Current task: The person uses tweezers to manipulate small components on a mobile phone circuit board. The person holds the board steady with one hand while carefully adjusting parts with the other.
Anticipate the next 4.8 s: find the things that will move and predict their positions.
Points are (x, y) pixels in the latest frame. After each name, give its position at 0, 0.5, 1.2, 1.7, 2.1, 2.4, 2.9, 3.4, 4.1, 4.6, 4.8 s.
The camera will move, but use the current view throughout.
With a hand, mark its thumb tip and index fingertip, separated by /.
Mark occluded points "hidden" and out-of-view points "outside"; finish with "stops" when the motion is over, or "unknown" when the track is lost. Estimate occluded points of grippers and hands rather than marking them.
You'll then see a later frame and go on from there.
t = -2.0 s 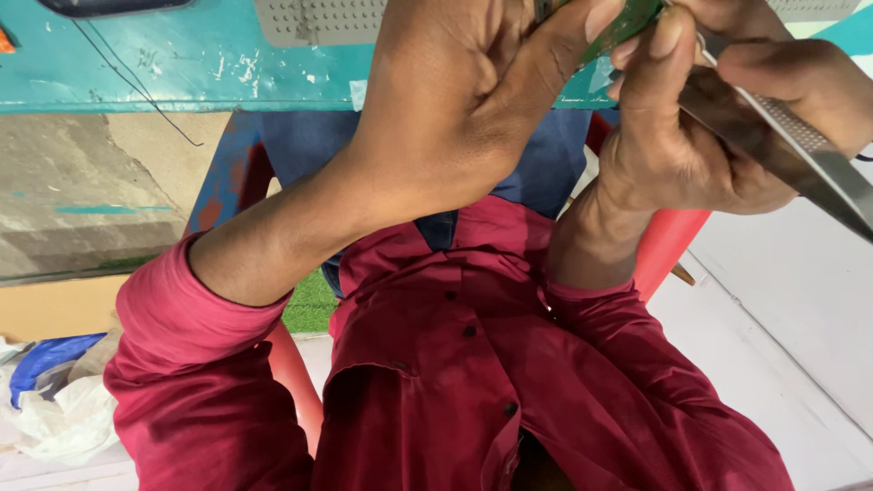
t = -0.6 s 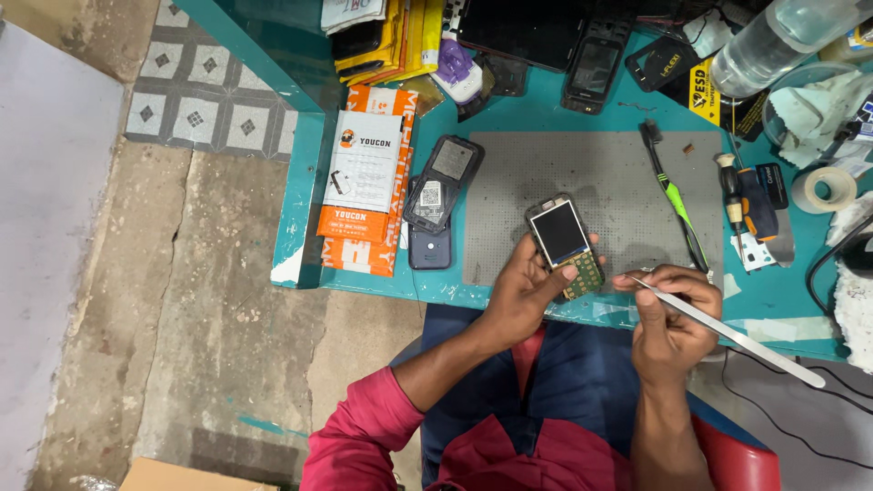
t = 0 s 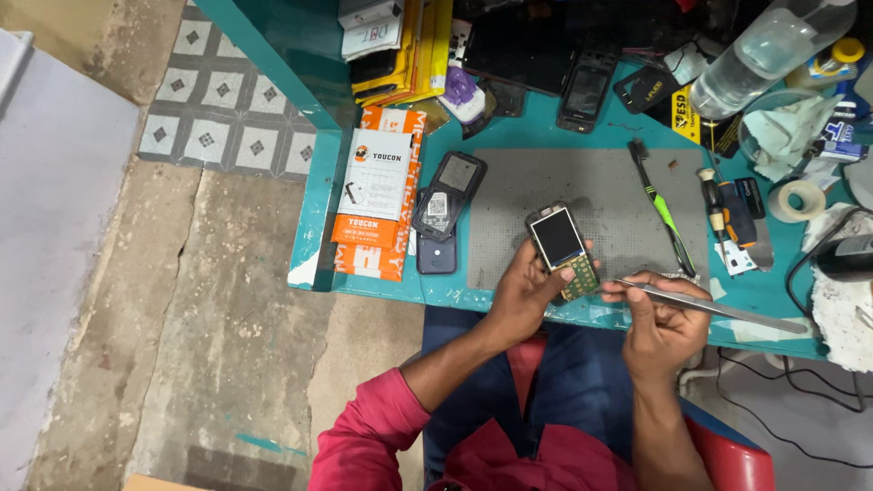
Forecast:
green phone circuit board with screen: (562, 252) (565, 242) (565, 231) (565, 231) (564, 222) (551, 146) (543, 50) (565, 37) (587, 32) (604, 34) (611, 34)
long metal tweezers: (709, 306) (704, 290) (701, 282) (703, 290) (711, 291) (745, 242) (758, 154) (773, 152) (792, 147) (802, 151) (807, 149)
left hand: (571, 273)/(567, 231) (572, 260)/(571, 224) (573, 250)/(571, 212) (573, 252)/(573, 212) (573, 246)/(573, 203) (562, 179)/(558, 127) (561, 84)/(532, 8) (568, 63)/outside (575, 45)/outside (577, 40)/outside (582, 41)/outside
right hand: (634, 289)/(663, 280) (635, 272)/(671, 267) (632, 264)/(669, 259) (631, 264)/(668, 264) (643, 261)/(672, 260) (641, 193)/(691, 197) (627, 89)/(713, 107) (628, 64)/(728, 90) (639, 48)/(744, 83) (649, 45)/(756, 87) (656, 42)/(763, 83)

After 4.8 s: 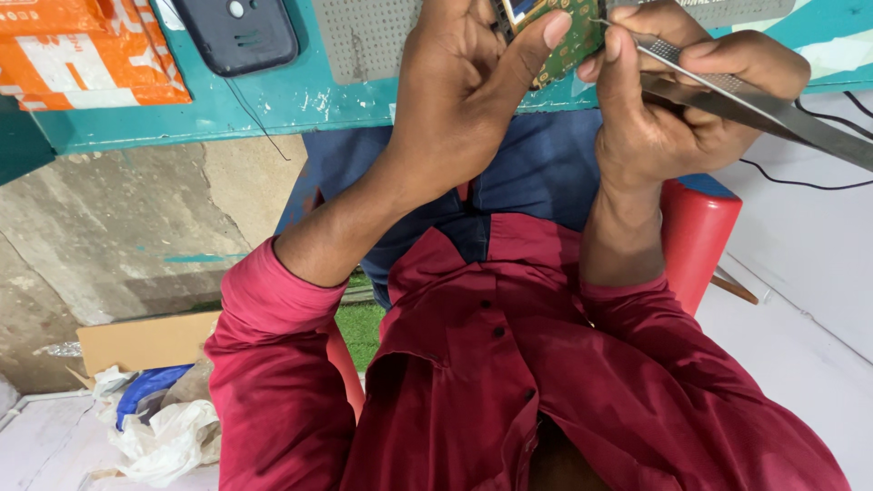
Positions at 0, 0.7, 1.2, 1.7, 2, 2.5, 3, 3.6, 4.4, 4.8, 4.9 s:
green phone circuit board with screen: (576, 25) (582, 23) (580, 26) (580, 25) (579, 25) (578, 29) (562, 32) (574, 25) (553, 27) stops
long metal tweezers: (760, 104) (770, 101) (765, 104) (764, 102) (763, 107) (758, 108) (753, 95) (718, 111) (692, 102) stops
left hand: (551, 32)/outside (555, 25)/outside (551, 25)/outside (551, 26)/outside (551, 24)/outside (552, 24)/(501, 78) (534, 3)/(531, 61) (544, 7)/(524, 66) (537, 9)/(523, 41) stops
right hand: (618, 29)/(709, 49) (624, 17)/(717, 41) (619, 17)/(709, 43) (619, 15)/(706, 45) (615, 19)/(705, 47) (616, 18)/(701, 47) (641, 57)/(728, 45) (590, 41)/(664, 47) (570, 37)/(642, 45) stops

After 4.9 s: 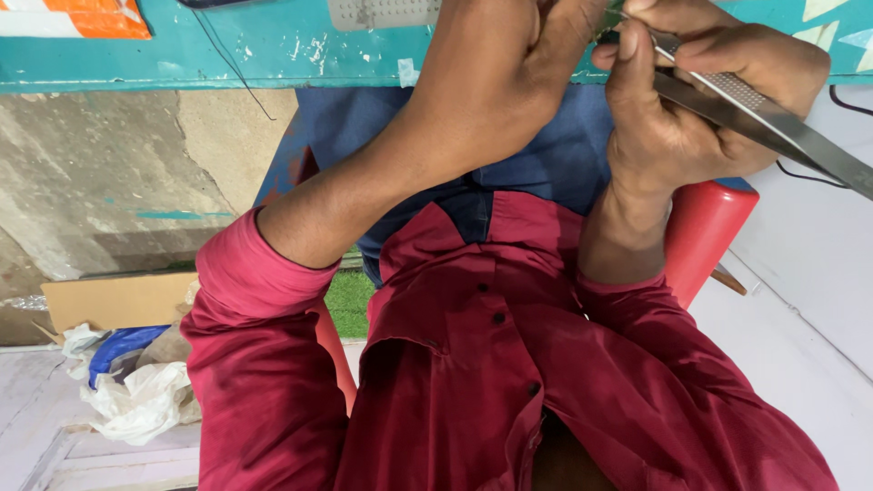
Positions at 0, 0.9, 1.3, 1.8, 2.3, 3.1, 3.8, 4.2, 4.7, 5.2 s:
green phone circuit board with screen: (612, 12) (608, 17) (608, 16) (605, 18) (604, 18) (600, 20) stops
left hand: outside/(572, 27) outside/(560, 35) outside/(559, 30) outside/(560, 30) outside/(554, 34) outside/(557, 39) outside/(555, 36) outside/(550, 38) outside/(543, 42) outside/(552, 35)
right hand: (627, 21)/(714, 40) (630, 18)/(714, 38) (628, 14)/(712, 34) (627, 18)/(716, 35) (622, 9)/(707, 29) (614, 18)/(696, 40) (613, 19)/(691, 40) (609, 18)/(688, 41) (613, 22)/(696, 36) (614, 14)/(688, 38)

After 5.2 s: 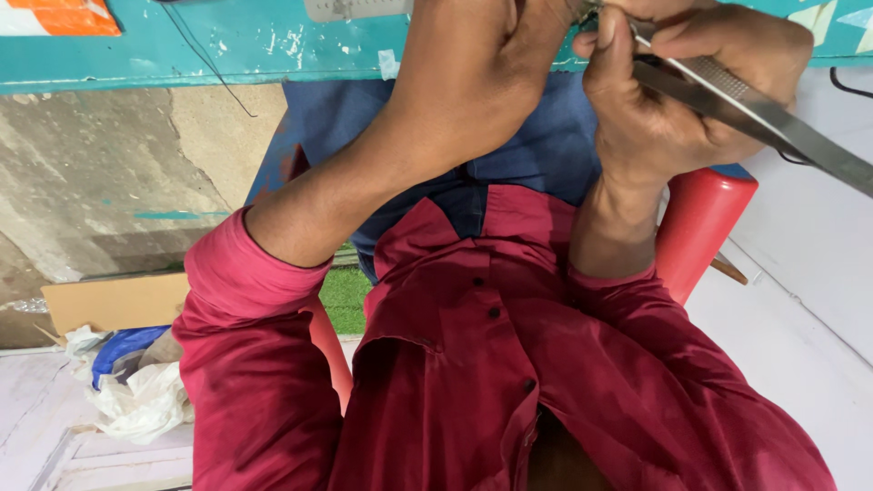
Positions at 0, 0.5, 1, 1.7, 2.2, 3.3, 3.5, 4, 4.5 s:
long metal tweezers: (750, 104) (754, 104) (754, 101) (744, 116) (747, 112) (752, 105) (746, 109) (775, 85) (760, 81)
right hand: (602, 1)/(679, 24) (604, 1)/(683, 23) outside/(683, 21) (600, 6)/(676, 24) (602, 3)/(679, 27) outside/(686, 20) (602, 2)/(681, 24) outside/(716, 8) outside/(698, 0)

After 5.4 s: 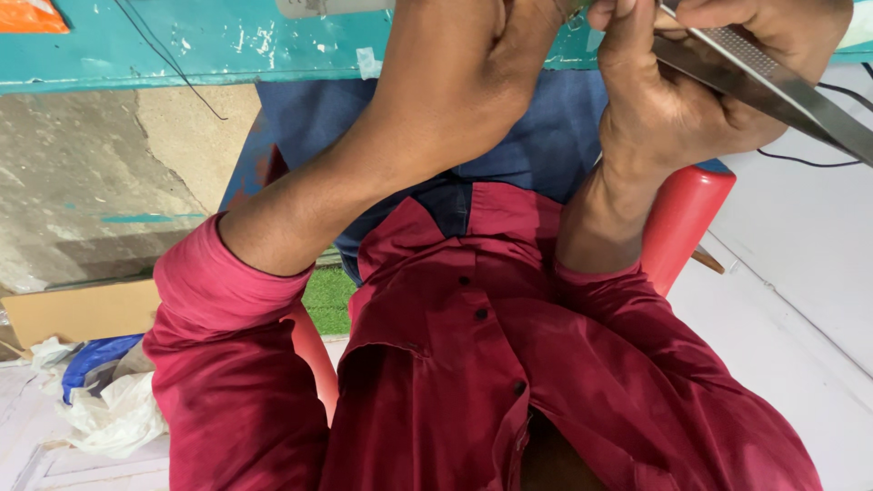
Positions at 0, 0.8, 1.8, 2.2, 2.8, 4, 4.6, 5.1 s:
green phone circuit board with screen: (574, 8) (571, 5) outside outside outside stops
left hand: outside/(533, 32) outside/(531, 27) outside outside/(555, 2) outside/(542, 15) outside/(539, 21) stops

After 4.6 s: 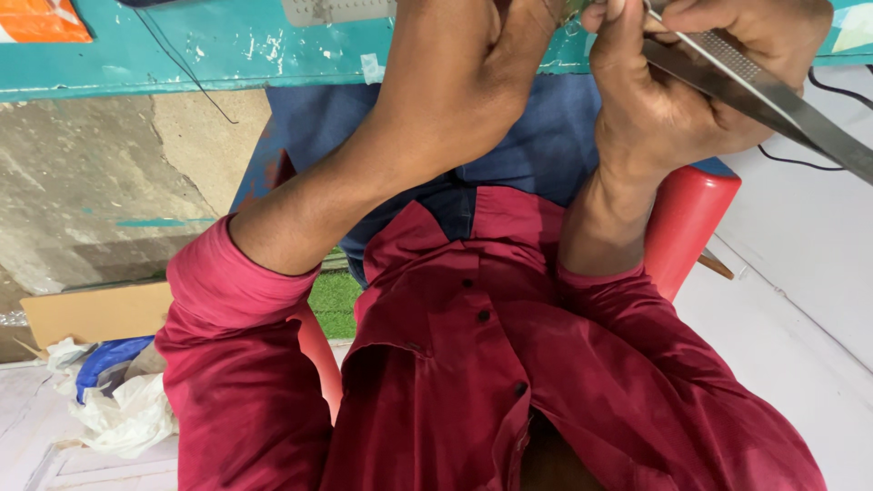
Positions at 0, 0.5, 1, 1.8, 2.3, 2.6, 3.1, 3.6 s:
left hand: outside/(537, 32) outside/(533, 36) outside/(530, 36) outside/(529, 33) outside/(521, 38) outside/(522, 32) stops

